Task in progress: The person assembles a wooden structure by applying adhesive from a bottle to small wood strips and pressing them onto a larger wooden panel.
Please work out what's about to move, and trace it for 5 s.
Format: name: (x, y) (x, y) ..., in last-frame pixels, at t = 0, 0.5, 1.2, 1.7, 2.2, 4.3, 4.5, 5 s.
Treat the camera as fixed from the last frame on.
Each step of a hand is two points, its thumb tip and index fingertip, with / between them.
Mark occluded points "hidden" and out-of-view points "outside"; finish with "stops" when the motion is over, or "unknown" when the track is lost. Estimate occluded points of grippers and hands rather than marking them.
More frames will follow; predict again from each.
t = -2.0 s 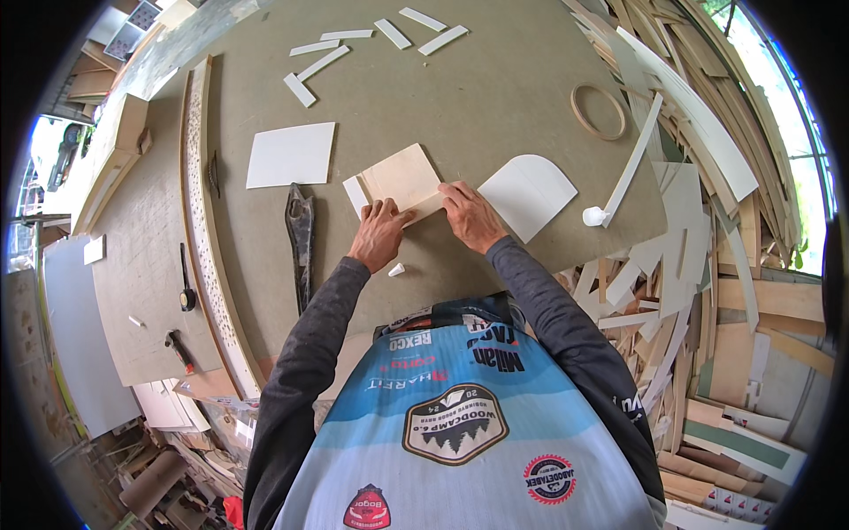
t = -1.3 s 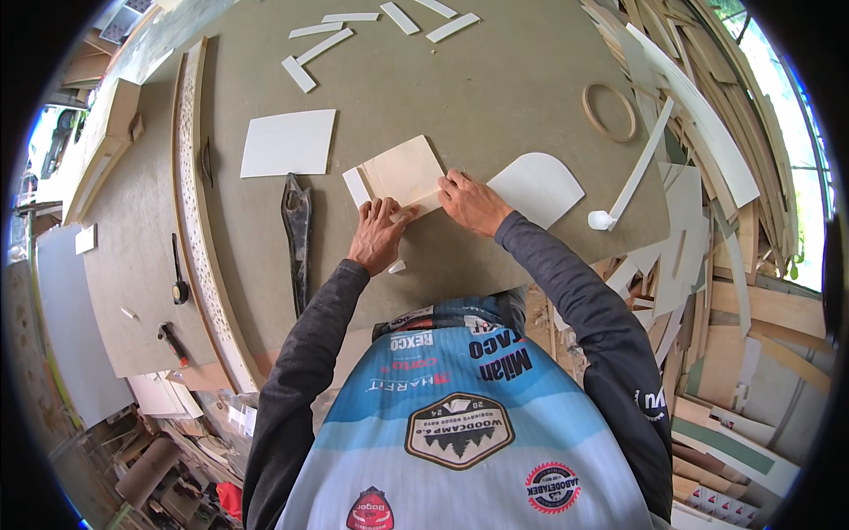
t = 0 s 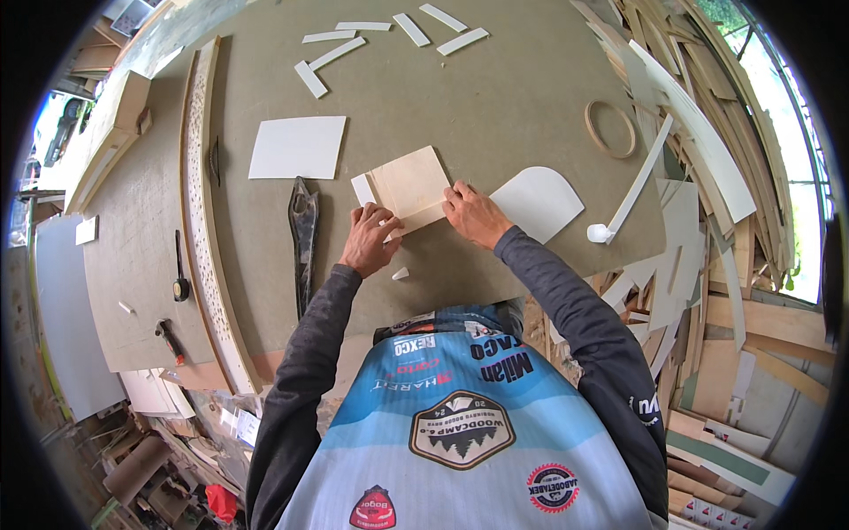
square wooden panel: (405, 188) (404, 188) (409, 186) (421, 199) (427, 189) stops
white glue bottle: (598, 233) (598, 233) (598, 233) (598, 233) (598, 233) (455, 243) (449, 246) (460, 243)
short wood strip with white side: (419, 219) (421, 219) (425, 215) (453, 193) (456, 174) stops
short wood strip with white side: (310, 79) (310, 79) (310, 79) (310, 79) (310, 79) (397, 194) (412, 195) (405, 195)
left hand: (398, 241)/(400, 229) (397, 242)/(399, 233) (399, 238)/(401, 225) (449, 222)/(440, 204) (398, 224)/(391, 210) (387, 214)/(390, 208) stops
right hand: (455, 213)/(455, 206) (456, 213)/(457, 208) (462, 208)/(456, 198) (462, 203)/(472, 201) (454, 201)/(474, 184) (454, 254)/(462, 239) (447, 256)/(454, 242) (455, 251)/(464, 241)

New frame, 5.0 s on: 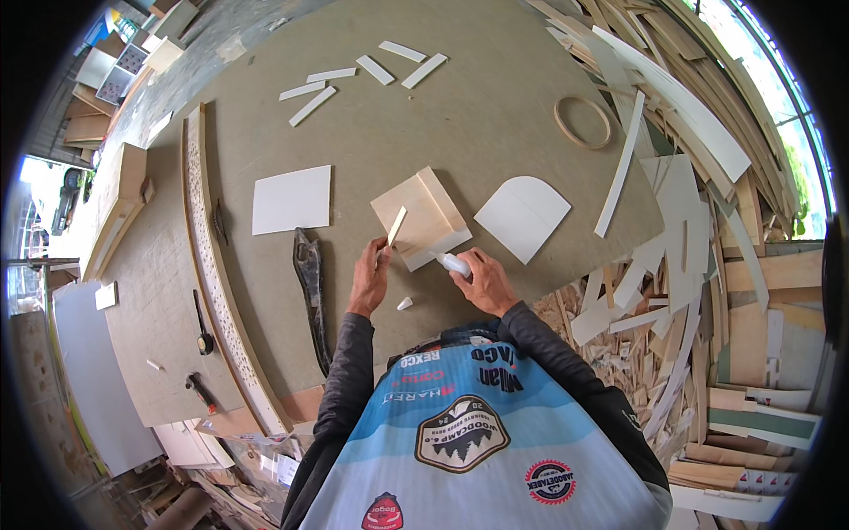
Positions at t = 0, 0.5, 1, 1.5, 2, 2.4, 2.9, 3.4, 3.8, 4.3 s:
white glue bottle: (456, 265) (484, 251) (560, 241) (583, 245) stops
short wood strip with white side: (395, 229) (395, 230) (406, 228) (447, 244) stops
left hand: (389, 248)/(387, 241) (389, 248)/(386, 241) (398, 251)/(388, 238) (432, 266)/(425, 245) (440, 261)/(433, 243) (439, 261)/(431, 243) (437, 260)/(430, 243) (438, 258)/(430, 242) (429, 265)/(432, 248) (410, 275)/(428, 250)
right hand: (454, 274)/(461, 263) (482, 260)/(490, 249) (549, 245)/(563, 243) (570, 256)/(596, 253) (473, 248)/(470, 232) (470, 243)/(467, 234) stops

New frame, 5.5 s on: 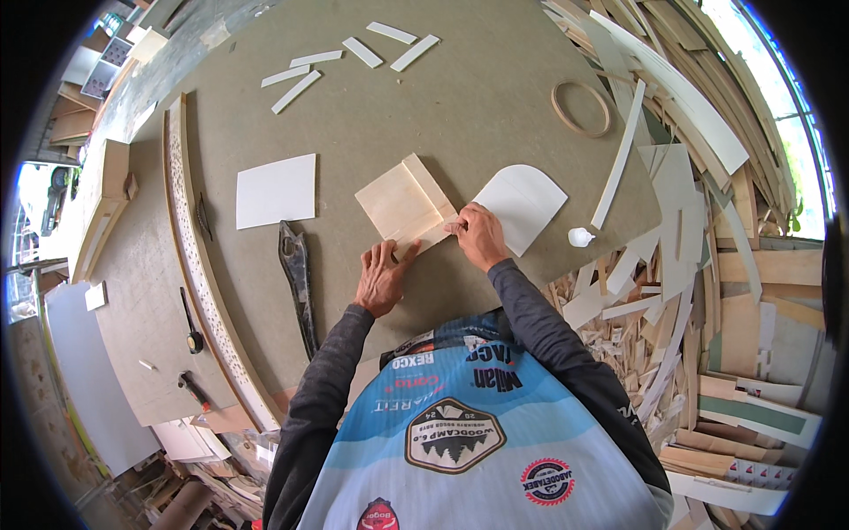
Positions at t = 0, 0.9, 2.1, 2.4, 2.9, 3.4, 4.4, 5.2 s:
short wood strip with white side: (428, 184) (428, 184) (437, 202) (436, 202) (447, 208) (452, 227) (426, 230) (426, 230)
short wood strip with white side: (432, 236) (432, 237) (416, 252) (416, 253) (415, 252) (399, 255) (355, 223) (355, 223)
longer white wood strip: (415, 53) (415, 53) (415, 53) (415, 53) (415, 53) (415, 52) (457, 158) (408, 243)
left hand: (397, 282)/(419, 242) (400, 275)/(418, 239) (382, 268)/(392, 248) (377, 271)/(392, 249) (391, 274)/(394, 251) (383, 274)/(381, 247) (354, 224)/(329, 201) (386, 260)/(389, 237)
right hand: (449, 228)/(460, 229) (446, 226)/(465, 220) (440, 238)/(456, 243) (440, 239)/(457, 244) (452, 188)/(467, 199) (412, 86)/(406, 73) (481, 182)/(480, 162) (440, 242)/(430, 225)

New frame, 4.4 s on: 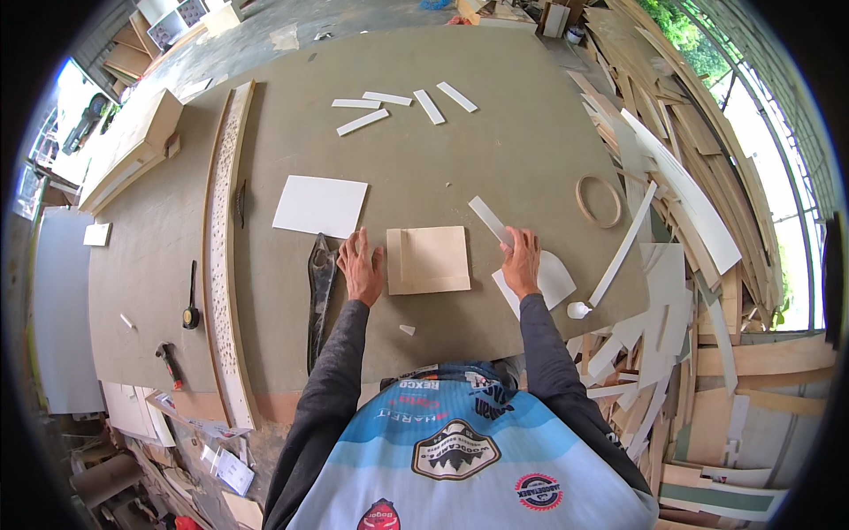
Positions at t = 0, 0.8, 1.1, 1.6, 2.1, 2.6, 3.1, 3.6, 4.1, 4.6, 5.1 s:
white glue bottle: (578, 310) (578, 310) (578, 310) (578, 310) (578, 310) (578, 310) (578, 310) (578, 310) (581, 309) (467, 309) (447, 309)
longer white wood strip: (492, 223) (436, 284) (438, 284) (437, 285) (440, 284) (444, 251) (440, 254) (455, 287) (437, 259) (423, 257) (425, 257)
left hand: (384, 257)/(368, 229) (404, 297)/(413, 277) (405, 295)/(411, 277) (403, 296)/(404, 284) (406, 294)/(411, 281) (403, 255)/(401, 249) (406, 263)/(403, 254) (425, 303)/(426, 293) (416, 285)/(410, 277) (404, 279)/(400, 273) (406, 278)/(401, 273)
right hand: (503, 249)/(507, 231) (457, 293)/(453, 275) (461, 291)/(458, 276) (462, 289)/(458, 285) (461, 288)/(459, 282) (466, 253)/(461, 239) (469, 256)/(464, 242) (542, 326)/(553, 327) (565, 309)/(577, 307) (461, 316)/(468, 302) (441, 318)/(447, 303)

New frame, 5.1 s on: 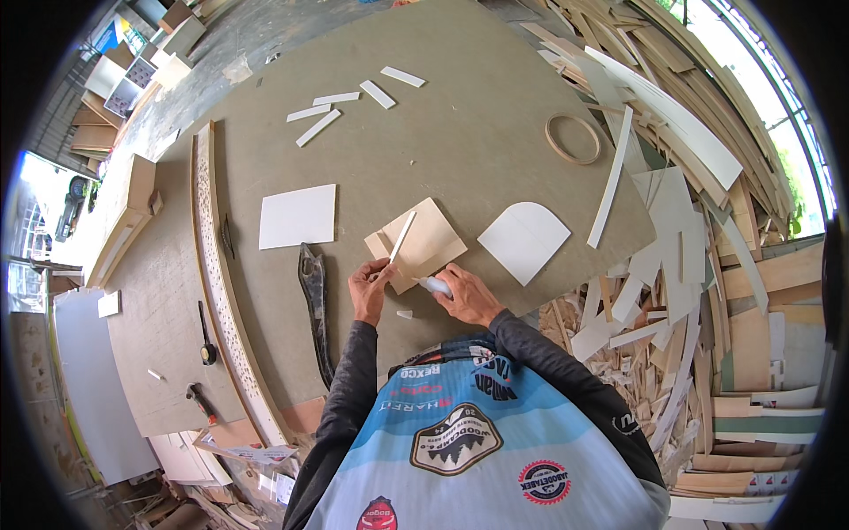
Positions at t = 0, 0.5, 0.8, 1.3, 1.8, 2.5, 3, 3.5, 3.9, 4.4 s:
white glue bottle: (438, 285) (465, 269) (480, 260) (540, 240) (538, 233) stops
longer white wood strip: (401, 240) (402, 240) (404, 241) (432, 260) stops
left hand: (393, 265)/(388, 262) (395, 266)/(389, 262) (396, 269)/(389, 262) (416, 280)/(410, 270) (418, 283)/(413, 273) (421, 283)/(417, 272) (420, 285)/(417, 272) (417, 285)/(416, 273) (417, 286)/(416, 274) (413, 292)/(415, 276)
right hand: (437, 295)/(440, 280) (462, 278)/(469, 267) (476, 268)/(482, 258) (529, 242)/(542, 233) (480, 258)/(477, 242) (467, 249)/(461, 245) stops

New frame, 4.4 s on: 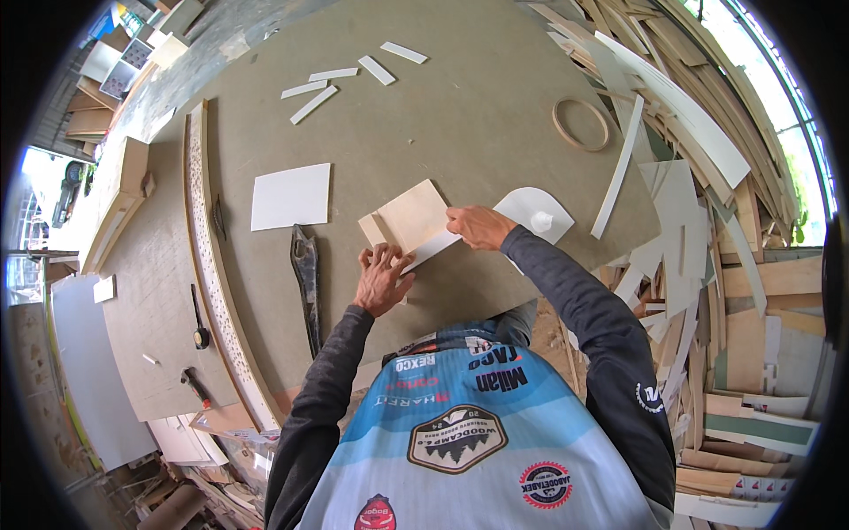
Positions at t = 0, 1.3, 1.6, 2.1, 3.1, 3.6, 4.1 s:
short wood strip with white side: (373, 233) (373, 233) (373, 233) (373, 233) (395, 261) (407, 275) (409, 279)
left hand: (409, 276)/(411, 259) (418, 264)/(414, 227) (415, 264)/(415, 208) (415, 264)/(411, 202) (417, 261)/(393, 206) (423, 251)/(372, 214) (384, 231)/(378, 235)
right hand: (464, 231)/(465, 230) (445, 245)/(461, 224) (446, 242)/(466, 232) (448, 236)/(465, 233) (442, 237)/(457, 225) (431, 224)/(441, 198) (437, 223)/(442, 199)

